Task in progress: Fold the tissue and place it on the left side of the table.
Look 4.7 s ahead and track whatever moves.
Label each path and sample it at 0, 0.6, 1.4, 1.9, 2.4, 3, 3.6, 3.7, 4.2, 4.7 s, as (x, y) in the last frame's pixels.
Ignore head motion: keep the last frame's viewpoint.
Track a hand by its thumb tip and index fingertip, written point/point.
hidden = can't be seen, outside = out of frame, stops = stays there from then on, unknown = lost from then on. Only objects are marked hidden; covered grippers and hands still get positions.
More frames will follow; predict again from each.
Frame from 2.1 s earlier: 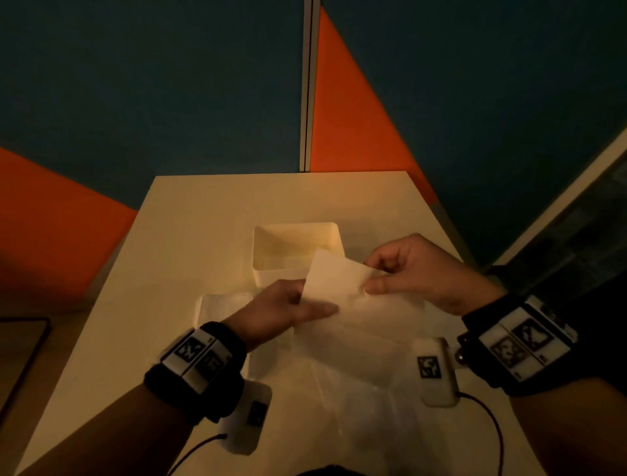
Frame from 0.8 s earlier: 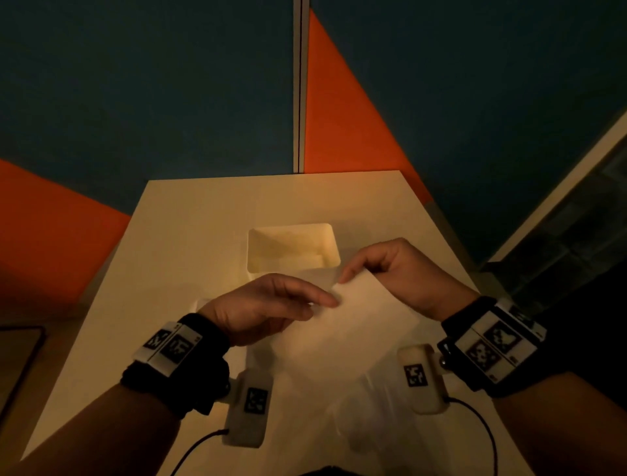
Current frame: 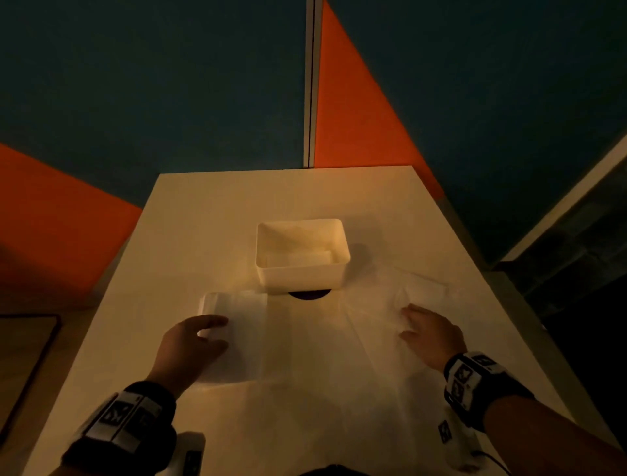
white tissue: (392, 319) (387, 327) (334, 291) (337, 280) (360, 305) (284, 314) (230, 337) (229, 337) (235, 343) (235, 343)
white tissue: hidden hidden hidden hidden hidden (385, 336) (385, 338) (386, 338) (368, 332) (351, 297)
left hand: (225, 341)/(230, 320) (232, 329)/(231, 307) (312, 258)/(335, 264) (307, 255)/(325, 248) (301, 275)/(327, 270) (274, 285)/(283, 278) (222, 335)/(224, 315) (221, 335)/(222, 314) (251, 321)/(249, 294) (337, 285)/(338, 291)
right hand: (401, 328)/(401, 305) (410, 302)/(409, 309) (336, 266)/(334, 258) (377, 262)/(364, 243) (384, 258)/(383, 264) (390, 307)/(395, 299) (381, 350)/(403, 331) (382, 350)/(401, 334) (380, 309)/(380, 307) (369, 254)/(365, 244)

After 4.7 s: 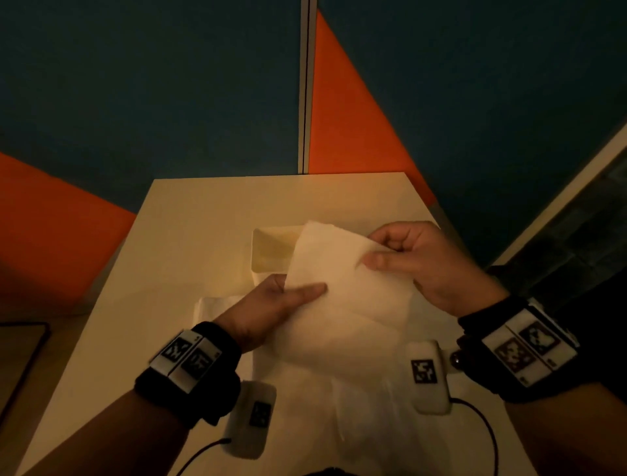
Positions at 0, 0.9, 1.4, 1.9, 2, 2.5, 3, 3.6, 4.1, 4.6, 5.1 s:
white tissue: (345, 299) (352, 331) (269, 319) (225, 341) (222, 341) (211, 309) (211, 309) (211, 309) (211, 309) (211, 309) hidden
white tissue: hidden hidden (368, 346) (368, 346) (368, 346) (366, 342) (335, 264) (316, 268) (335, 296) (271, 286) (225, 341)
left hand: (332, 289)/(333, 294) (304, 308)/(333, 297) (256, 311)/(265, 295) (212, 348)/(218, 322) (209, 347)/(214, 322) (224, 337)/(219, 308) (326, 253)/(341, 266) (295, 256)/(313, 255) (297, 294)/(320, 277) (245, 299)/(257, 280) (206, 360)/(209, 340)
right hand: (363, 258)/(359, 248) (362, 285)/(363, 284) (371, 333)/(369, 306) (375, 352)/(370, 319) (376, 345)/(369, 320) (388, 312)/(386, 318) (307, 273)/(295, 255) (352, 263)/(345, 244) (372, 265)/(361, 262) (388, 348)/(383, 312) (400, 376)/(388, 326)

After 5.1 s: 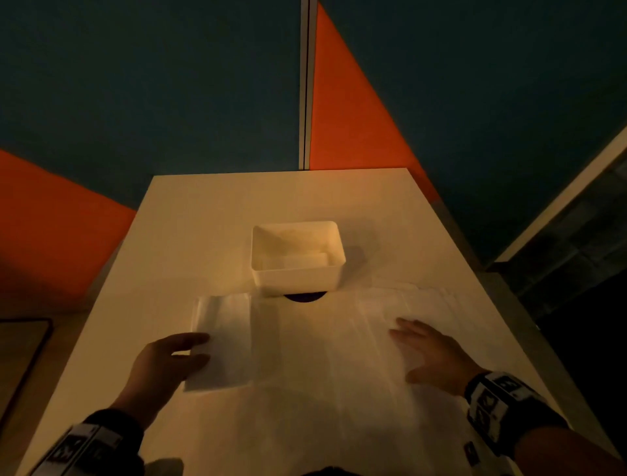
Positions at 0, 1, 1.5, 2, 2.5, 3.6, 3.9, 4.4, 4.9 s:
white tissue: (223, 342) (208, 314) (208, 314) (208, 314) hidden hidden hidden hidden hidden
white tissue: (402, 339) (396, 293) (325, 270) (324, 268) (352, 300) (227, 340) (225, 339) (209, 310) (209, 310)
white tissue: hidden hidden hidden hidden hidden (405, 337) (404, 336) (402, 334) (358, 275)
left hand: (206, 358)/(209, 339) (240, 334)/(239, 310) (352, 284)/(344, 249) (292, 255)/(314, 257) (291, 293)/(318, 275) (217, 350)/(216, 318) (216, 347)/(211, 314) (222, 345)/(216, 314) (298, 282)/(299, 275)
right hand: (401, 374)/(389, 324) (402, 284)/(405, 300) (338, 246)/(316, 249) (361, 260)/(356, 246) (372, 268)/(366, 264) (405, 350)/(375, 310) (406, 350)/(383, 318) (395, 305)/(403, 304) (379, 259)/(373, 245)

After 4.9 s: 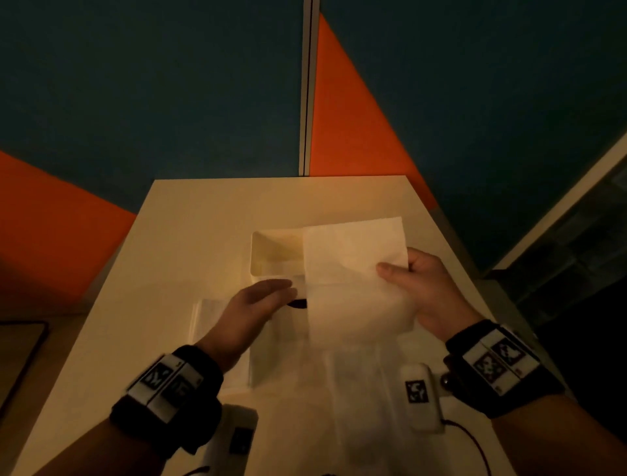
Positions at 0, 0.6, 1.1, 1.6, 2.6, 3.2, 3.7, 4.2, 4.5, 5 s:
white tissue: (357, 282) (336, 292) (357, 337) (242, 334) (226, 348) (226, 348) (226, 348) (226, 348) (226, 348) hidden
white tissue: hidden hidden hidden (382, 355) (359, 362) (333, 285) (350, 319) (325, 326) (252, 335) (221, 346)
left hand: (297, 288)/(298, 282) (303, 284)/(315, 275) (325, 312)/(347, 295) (238, 321)/(241, 304) (221, 338)/(214, 310) (306, 276)/(318, 272) (294, 322)/(318, 302) (304, 312)/(318, 301) (233, 319)/(242, 293) (205, 348)/(204, 316)
right hand: (377, 266)/(372, 253) (369, 280)/(359, 263) (355, 280)/(352, 280) (370, 374)/(360, 328) (365, 345)/(366, 346) (365, 271)/(353, 262) (378, 287)/(372, 284) (358, 278)/(346, 262) (394, 325)/(382, 306) (399, 347)/(372, 302)

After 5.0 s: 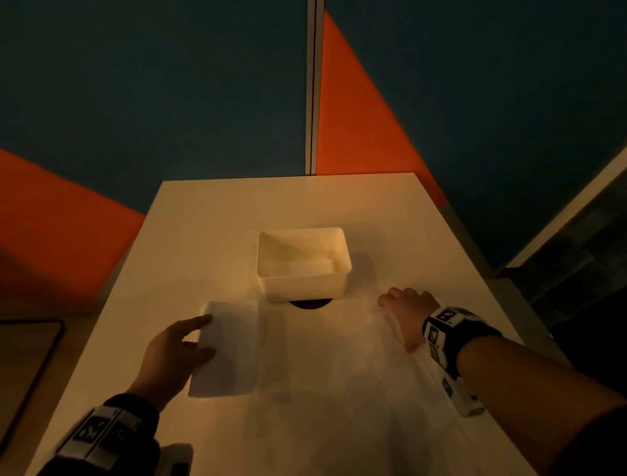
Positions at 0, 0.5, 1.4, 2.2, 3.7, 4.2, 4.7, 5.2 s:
white tissue: (227, 348) (226, 349) (222, 320) hidden hidden hidden hidden hidden
white tissue: (402, 339) (406, 341) (368, 278) (364, 321) (227, 347) (227, 341) stops
white tissue: hidden hidden hidden hidden (402, 342) (415, 349) (385, 276) (349, 281)
left hand: (212, 350)/(211, 318) (214, 352)/(212, 314) (319, 294)/(321, 285) (303, 318)/(334, 295) (213, 350)/(217, 324) (214, 351)/(215, 322) (304, 311)/(293, 287) (331, 282)/(334, 276)
right hand: (407, 349)/(380, 302) (403, 347)/(386, 307) (388, 267)/(380, 259) (378, 275)/(375, 272) (409, 344)/(387, 296) (406, 329)/(402, 312) (398, 255)/(398, 239) (375, 281)/(369, 261)

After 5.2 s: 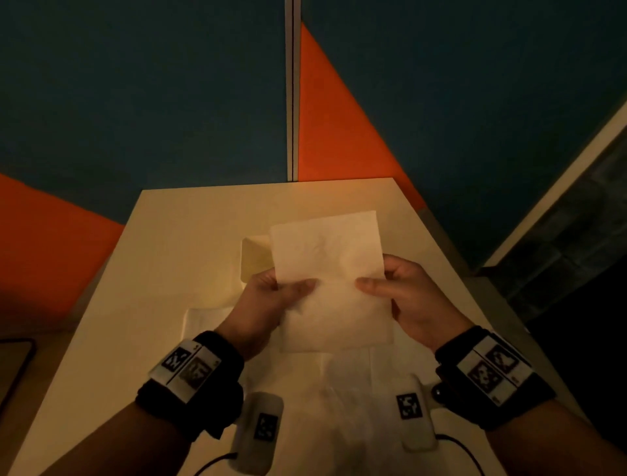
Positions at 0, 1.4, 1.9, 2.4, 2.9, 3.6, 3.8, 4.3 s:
white tissue: (330, 282) (213, 353) (210, 353) (220, 363) stops
white tissue: hidden (347, 349) (345, 350) (355, 318) (327, 288) (340, 301) (334, 319) (245, 335)
left hand: (313, 284)/(316, 278) (198, 359)/(201, 334) (196, 358)/(196, 331) (256, 320)/(254, 314) (299, 273)/(308, 262) (281, 280)/(301, 283) (306, 288)/(322, 285) (233, 322)/(239, 306)
right hand: (356, 281)/(350, 262) (366, 348)/(369, 305) (364, 347)/(371, 315) (360, 288)/(357, 289) (359, 268)/(350, 261) (371, 269)/(367, 272) (354, 265)/(355, 275) (386, 306)/(381, 296)

